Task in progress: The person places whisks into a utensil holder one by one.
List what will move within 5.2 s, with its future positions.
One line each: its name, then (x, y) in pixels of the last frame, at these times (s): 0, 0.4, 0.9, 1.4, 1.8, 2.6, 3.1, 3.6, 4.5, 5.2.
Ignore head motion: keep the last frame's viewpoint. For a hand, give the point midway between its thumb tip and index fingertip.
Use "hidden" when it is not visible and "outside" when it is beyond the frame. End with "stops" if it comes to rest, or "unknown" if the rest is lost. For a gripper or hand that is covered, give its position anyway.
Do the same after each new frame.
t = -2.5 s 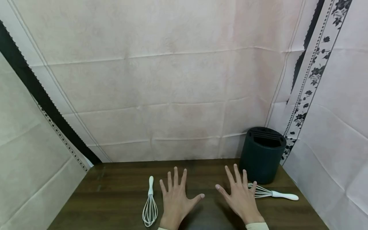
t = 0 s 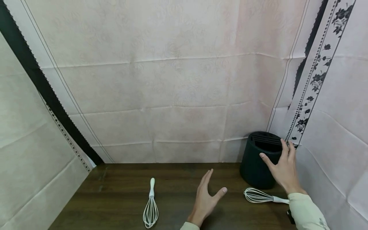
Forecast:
dark green utensil holder: (261, 160) (261, 160) (262, 161) (258, 162) (255, 164) (247, 167) (241, 169) (236, 172) (234, 174) (233, 174)
left hand: (218, 177) (220, 177) (225, 177) (232, 172) (236, 161) (243, 148) unknown
right hand: (272, 146) (268, 143) (269, 143) (266, 146) (261, 147) (251, 150) (246, 151) (242, 155) (241, 159) (240, 160)

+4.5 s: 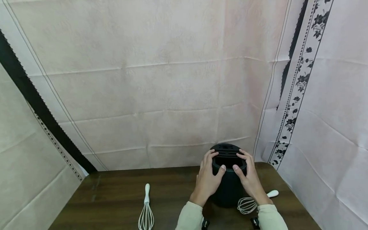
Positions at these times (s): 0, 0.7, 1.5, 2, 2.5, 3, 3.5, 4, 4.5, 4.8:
dark green utensil holder: (227, 175) (227, 175) (226, 177) (225, 178) (222, 179) (219, 180) (217, 180) (214, 180) (211, 180) (210, 180)
left hand: (220, 158) (219, 159) (218, 160) (217, 160) (213, 162) (210, 162) (208, 162) (205, 162) (201, 162) (200, 163)
right hand: (234, 160) (234, 161) (233, 162) (232, 163) (230, 164) (226, 165) (224, 164) (221, 164) (217, 164) (216, 165)

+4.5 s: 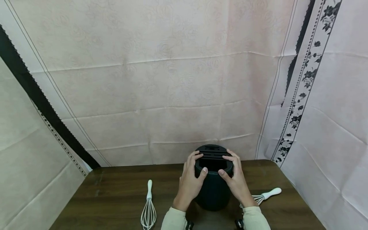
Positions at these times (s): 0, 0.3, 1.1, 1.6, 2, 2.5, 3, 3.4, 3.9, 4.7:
dark green utensil holder: (213, 178) (212, 177) (207, 178) (204, 178) (201, 179) (198, 178) stops
left hand: (203, 160) (202, 160) (197, 160) (193, 161) (191, 160) (175, 156) (153, 176) (148, 192) (148, 204) (148, 205)

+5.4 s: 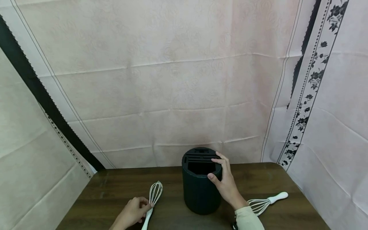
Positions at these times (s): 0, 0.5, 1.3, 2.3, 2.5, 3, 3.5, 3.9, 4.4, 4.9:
white whisk: (152, 204) (152, 205) (153, 204) (156, 172) (156, 168) (161, 152) (171, 145) (177, 146) (185, 156) (185, 160)
left hand: (152, 206) (149, 214) (153, 213) (156, 177) (157, 173) (163, 156) (171, 146) (180, 148) (186, 159) (185, 156)

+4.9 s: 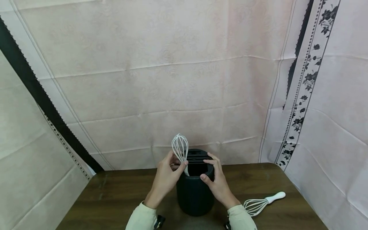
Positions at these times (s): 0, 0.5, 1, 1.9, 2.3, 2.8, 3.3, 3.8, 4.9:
white whisk: (183, 160) (183, 162) (186, 163) (190, 167) stops
left hand: (184, 156) (181, 152) (186, 154) (193, 163) (193, 163) (189, 158) (186, 164) stops

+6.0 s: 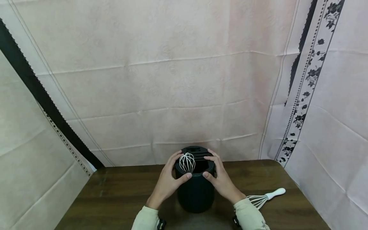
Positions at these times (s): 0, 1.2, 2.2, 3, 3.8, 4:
white whisk: (265, 197) (265, 197) (265, 200) (254, 201) (244, 202) (245, 202)
right hand: (202, 164) (247, 184) (256, 203) (244, 199) (237, 202) (237, 198)

